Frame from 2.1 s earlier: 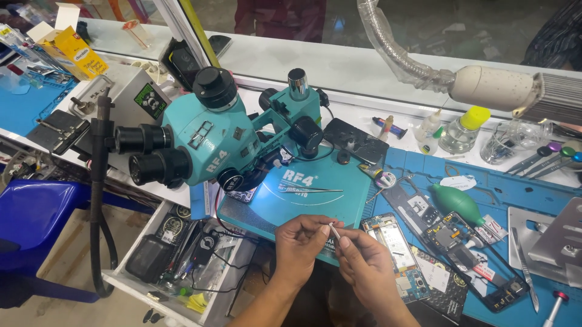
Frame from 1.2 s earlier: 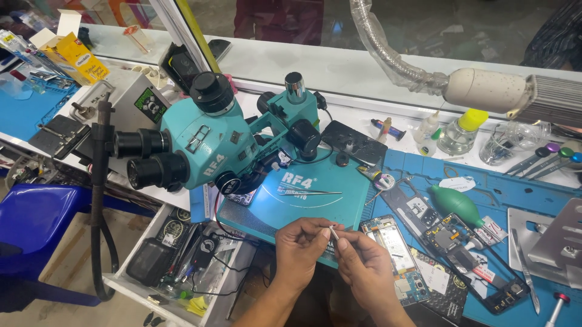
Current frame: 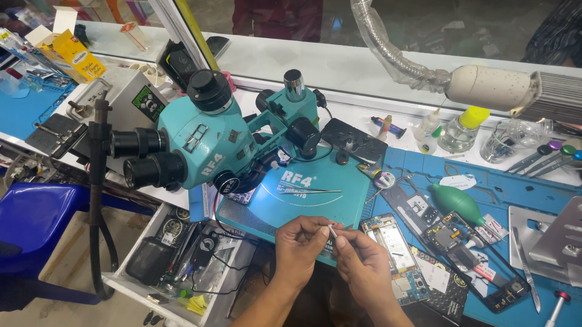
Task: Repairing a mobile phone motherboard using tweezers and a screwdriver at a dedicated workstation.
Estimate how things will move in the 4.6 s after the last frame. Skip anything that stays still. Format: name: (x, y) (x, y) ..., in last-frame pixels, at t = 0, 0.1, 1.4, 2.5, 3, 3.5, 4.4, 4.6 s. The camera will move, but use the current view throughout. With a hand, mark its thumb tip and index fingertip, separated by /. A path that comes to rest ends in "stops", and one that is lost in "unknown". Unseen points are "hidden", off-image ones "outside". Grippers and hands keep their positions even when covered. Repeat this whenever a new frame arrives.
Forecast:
black-handled thread snips: (336, 238) (336, 238) (336, 233) (337, 233) (331, 227) (336, 218) (344, 204) (349, 202)
tiny phone component: (329, 226) (329, 225) (330, 220) (321, 201) stops
left hand: (329, 229)/(324, 237) (328, 229)/(324, 237) (328, 216)/(337, 220) (316, 198)/(326, 202) (318, 201)/(322, 215) (320, 199)/(324, 212) (319, 201)/(321, 212) (321, 205)/(323, 202)
right hand: (341, 242)/(331, 233) (341, 241)/(331, 233) (336, 231)/(326, 227) (329, 233)/(334, 226) (329, 228)/(325, 198) (329, 232)/(326, 200) (325, 210)/(364, 179) (329, 206)/(364, 182)

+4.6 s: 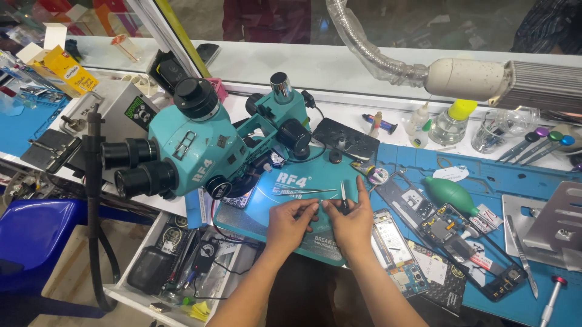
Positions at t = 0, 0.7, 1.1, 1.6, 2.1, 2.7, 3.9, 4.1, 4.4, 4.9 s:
black-handled thread snips: (345, 201) (339, 201) (337, 202) (348, 189) (347, 193) (345, 198) stops
tiny phone component: (320, 203) (318, 204) (319, 202) (321, 207) (316, 206) (311, 205) (385, 238) (389, 239) (391, 241) (393, 245)
left hand: (317, 205)/(319, 202) (314, 205)/(315, 204) (316, 206)/(319, 203) (317, 212)/(319, 205) (305, 205)/(307, 180) (308, 206)/(304, 208) (380, 238)/(374, 228) (383, 241)/(377, 229) (385, 247)/(373, 227) (387, 249)/(373, 228)
right hand: (325, 206)/(359, 180) (321, 209)/(351, 179) (329, 209)/(351, 174) (341, 198)/(359, 162) (352, 202)/(354, 177) (434, 242)/(432, 226) (402, 246)/(424, 220) (401, 248)/(423, 218) (397, 249)/(426, 225) (401, 257)/(437, 232)

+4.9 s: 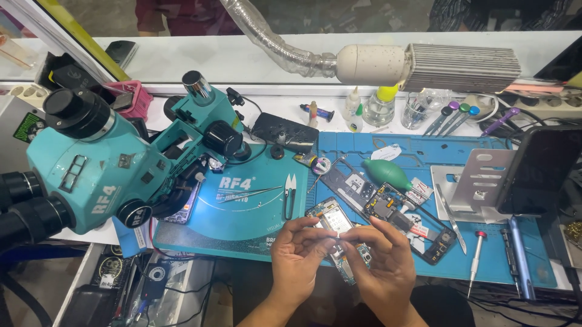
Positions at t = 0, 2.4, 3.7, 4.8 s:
black precision screwdriver: (511, 258) (532, 259) (332, 128) (357, 213)
tiny phone component: (337, 238) (254, 202) (274, 203) (308, 219)
left hand: (334, 241)/(318, 222) (249, 203)/(231, 192) (270, 207)/(251, 192) (304, 222)/(283, 208)
right hand: (345, 249)/(374, 219) (499, 254)/(521, 229) (329, 134)/(330, 127) (360, 203)/(363, 209)

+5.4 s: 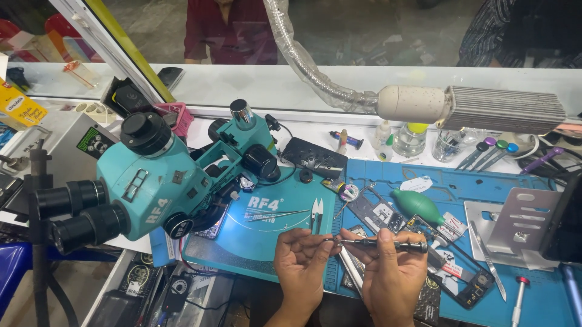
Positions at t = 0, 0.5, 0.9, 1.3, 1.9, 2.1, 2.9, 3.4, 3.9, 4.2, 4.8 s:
black precision screwdriver: (385, 244) (386, 245) (385, 244) (386, 243) (385, 242) (429, 246) (531, 278) (538, 285) (538, 286) (535, 299) (535, 299)
tiny phone component: (334, 240) (335, 239) (334, 238) (334, 238) (334, 238) (330, 238) (350, 247) (363, 253) (361, 251) (310, 234) (296, 228)
left hand: (329, 244)/(310, 233) (330, 244)/(312, 233) (330, 243)/(311, 232) (331, 243)/(312, 232) (330, 242)/(311, 230) (322, 243)/(302, 229) (330, 325)/(354, 304) (359, 255)/(335, 244) (355, 254)/(330, 242) (304, 239)/(281, 231) (292, 234)/(269, 227)
right hand: (386, 233)/(390, 239) (386, 234)/(393, 241) (385, 233)/(391, 239) (385, 233)/(392, 239) (384, 231)/(391, 237) (410, 248)/(419, 245) (516, 294)/(516, 287) (498, 300)/(503, 297) (494, 297)/(501, 293) (543, 312)/(544, 304) (568, 321)/(569, 317)

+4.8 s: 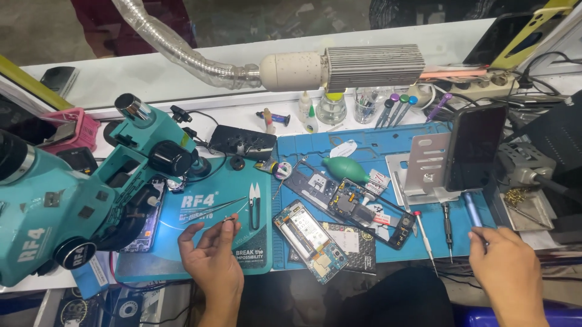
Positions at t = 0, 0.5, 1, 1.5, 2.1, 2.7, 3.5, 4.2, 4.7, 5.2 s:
metal tweezers: (215, 207) (215, 207) (215, 207) (207, 207) (268, 243) (256, 245) (259, 244) (306, 226) (313, 226) (314, 229)
tiny phone component: (231, 218) (224, 216) (201, 227) (194, 236) (213, 228) (212, 228) (212, 227) (275, 213) (285, 216) (287, 216)
left hand: (227, 225)/(202, 224) (220, 223)/(194, 223) (197, 234)/(170, 238) (191, 242)/(166, 245) (208, 234)/(189, 228) (207, 233)/(187, 227) (207, 233)/(187, 226) (271, 216)/(250, 193) (279, 219)/(261, 193) (283, 220)/(267, 195)
right hand: (473, 237)/(474, 233) (419, 240)/(418, 230) (295, 211)/(280, 203) (239, 210)/(221, 198) (273, 261)/(276, 240) (264, 263)/(263, 245) (267, 263)/(266, 245) (321, 242)/(314, 226) (327, 241)/(320, 224) (327, 241)/(320, 225)

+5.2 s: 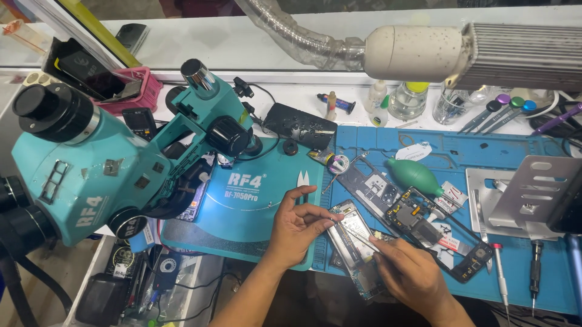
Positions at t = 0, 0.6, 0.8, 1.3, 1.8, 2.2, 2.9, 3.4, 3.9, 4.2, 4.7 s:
metal tweezers: (365, 241) (364, 240) (364, 240) (363, 241) (363, 241) (363, 240) (363, 240) (363, 240) (363, 241) (363, 240) (398, 202)
right hand: (377, 256)/(373, 237) (377, 255)/(374, 237) (377, 255)/(373, 238) (377, 255)/(373, 238) (378, 255)/(373, 237) (377, 255)/(373, 237) (377, 256)/(373, 237) (378, 255)/(373, 237) (378, 255)/(373, 237) (377, 255)/(374, 236) (376, 230)/(367, 214)

